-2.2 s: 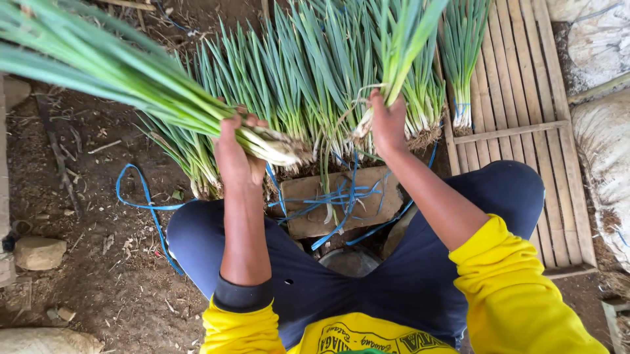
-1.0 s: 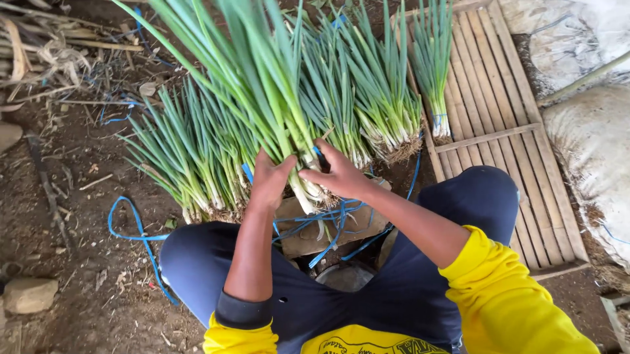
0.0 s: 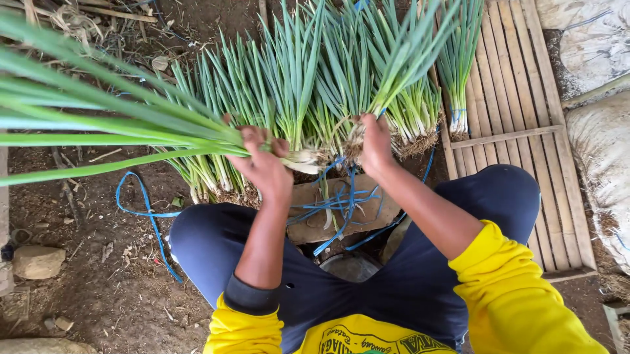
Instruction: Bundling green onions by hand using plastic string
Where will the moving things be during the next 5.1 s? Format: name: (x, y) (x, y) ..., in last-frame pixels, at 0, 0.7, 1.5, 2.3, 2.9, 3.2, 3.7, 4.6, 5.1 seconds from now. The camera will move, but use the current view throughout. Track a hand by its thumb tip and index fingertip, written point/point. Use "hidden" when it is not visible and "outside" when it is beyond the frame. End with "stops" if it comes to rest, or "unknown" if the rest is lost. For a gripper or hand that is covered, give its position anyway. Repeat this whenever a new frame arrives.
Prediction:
bunch of green onions: (172, 123) (221, 92) (257, 88) (257, 94) (216, 96) (200, 92) (217, 93) (226, 91) (225, 93)
left hand: (244, 129)/(221, 115) (268, 120)/(271, 114) (289, 116)/(261, 118) (319, 127)/(322, 117) (274, 117)/(270, 96) (257, 114)/(249, 94) (279, 116)/(270, 95) (281, 116)/(276, 96) (273, 114)/(267, 95)
right hand: (365, 119)/(363, 115) (319, 130)/(342, 119) (323, 172)/(324, 157) (328, 153)/(334, 140) (338, 152)/(334, 155) (346, 178)/(343, 181) (336, 177)/(336, 170) (327, 182)/(334, 162) (341, 186)/(338, 189)

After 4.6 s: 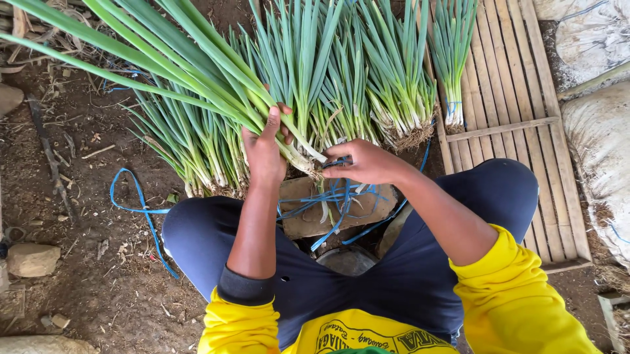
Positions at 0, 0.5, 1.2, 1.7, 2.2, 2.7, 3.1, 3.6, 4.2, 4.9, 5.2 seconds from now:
bunch of green onions: (217, 84) (216, 85) (245, 88) (276, 85) (283, 74) (304, 77) (303, 89) (307, 86) (272, 75) (258, 81) (255, 78)
blue plastic string: (346, 193) (347, 194) (348, 179) (348, 189) (347, 195) (346, 195) (345, 198) (346, 199) (346, 198) (346, 193) (347, 189)
left hand: (273, 109)/(268, 88) (265, 107)/(259, 88) (290, 112)/(285, 98) (306, 122)/(293, 114) (313, 121)/(291, 120) (301, 117)/(304, 97) (282, 119)/(282, 114) (294, 111)/(300, 101) (298, 123)/(271, 102) (273, 120)/(283, 102) (252, 127)/(293, 103)
right hand: (321, 175)/(328, 156) (335, 179)/(332, 183) (346, 142)/(341, 126) (330, 148)/(328, 138) (319, 177)/(327, 147) (331, 167)/(323, 159) (332, 168)/(327, 160) (338, 164)/(326, 149) (316, 182)/(329, 151) (318, 165)/(325, 155) (319, 163)/(326, 157)

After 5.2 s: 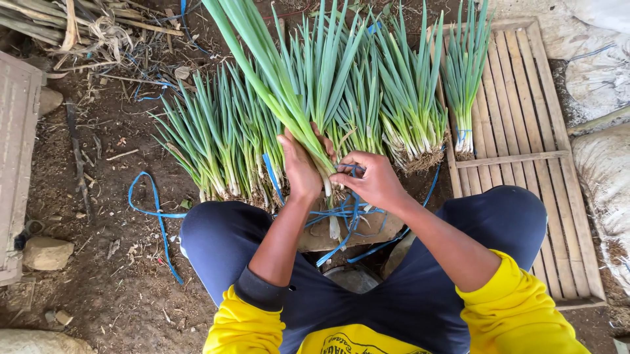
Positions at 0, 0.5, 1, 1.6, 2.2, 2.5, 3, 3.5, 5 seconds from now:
bunch of green onions: (279, 93) (287, 93) (293, 91) (293, 100) (297, 97) (299, 99) (291, 99) (284, 100) (279, 97)
left hand: (272, 138)/(312, 119) (320, 134)/(292, 109) (322, 132)/(294, 113) (325, 137)/(319, 131) (326, 141)/(318, 128) (333, 142)/(326, 130) (338, 140)/(329, 130) (331, 143)/(324, 128) (330, 135)/(320, 115)
right hand: (331, 176)/(338, 171) (334, 171)/(344, 165) (336, 171)/(343, 166) (350, 154)/(347, 156) (349, 160)/(342, 162) (348, 166)/(347, 169) (340, 166)/(345, 166) (349, 162)/(345, 166) (341, 165)/(345, 162)

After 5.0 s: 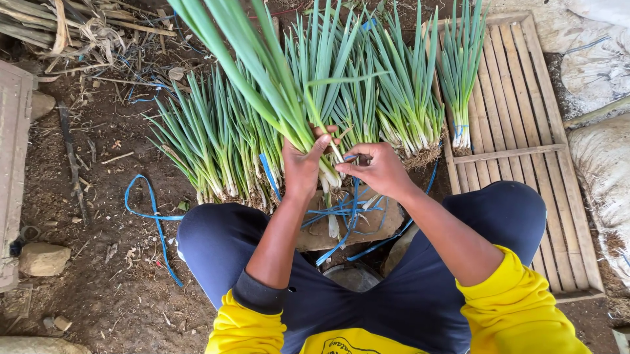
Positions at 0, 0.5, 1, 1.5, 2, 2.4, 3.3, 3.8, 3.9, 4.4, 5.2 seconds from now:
bunch of green onions: (274, 98) (272, 101) (253, 101) (228, 99) (275, 103) (268, 102) (316, 102) (309, 106) (304, 106) (247, 105) (276, 100)
blue plastic string: (355, 195) (356, 194) (356, 194) (355, 211) (355, 209) (352, 220) (362, 193) stops
thin green onion stalk: (320, 120) (316, 113) (305, 113) (277, 102) (318, 109) (329, 118) (355, 138) (358, 140) (357, 141) (364, 144) (374, 156)
left hand: (326, 135)/(316, 115) (324, 134)/(316, 121) (317, 128)/(304, 112) (289, 123)/(279, 113) (321, 132)/(311, 117) (315, 131)/(290, 121) (350, 154)/(334, 129) (344, 147)/(333, 132) (340, 145)/(328, 134) (296, 125)/(289, 121) (312, 128)/(298, 119)
right hand: (339, 165)/(342, 162) (342, 158)/(341, 160) (352, 162)/(351, 165) (345, 196)/(345, 199) (340, 177)/(335, 182) (327, 186)/(328, 189) (354, 147)/(353, 140) (353, 145)/(351, 144) (350, 145)/(349, 145) (351, 164)/(348, 164) (376, 134)/(377, 130)

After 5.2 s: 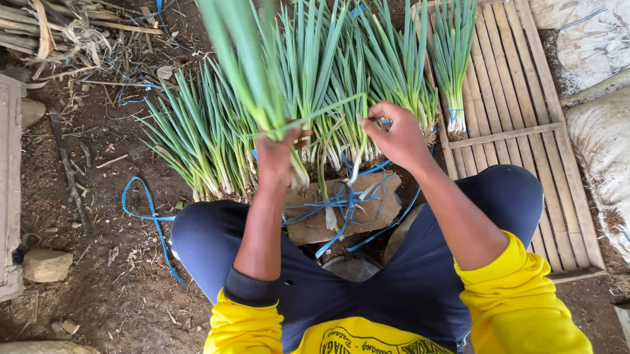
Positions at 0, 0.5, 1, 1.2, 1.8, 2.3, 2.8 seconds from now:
bunch of green onions: (261, 93) (202, 93) (260, 88) (265, 92) (267, 93) (292, 96) (288, 98)
blue plastic string: (350, 187) (348, 204) stops
thin green onion stalk: (362, 146) (360, 220) (341, 217) stops
left hand: (300, 121)/(285, 112) (247, 119)/(231, 108) (296, 127)/(265, 112) (298, 123)/(295, 108) (302, 126)/(301, 122) (274, 123)/(290, 110) (293, 128)/(294, 113)
right hand: (364, 123)/(366, 119) (350, 206)/(349, 200) (313, 178)/(320, 154) (320, 176)/(322, 161) (318, 178)/(329, 161) (327, 173)/(329, 167) (330, 173)/(324, 166)

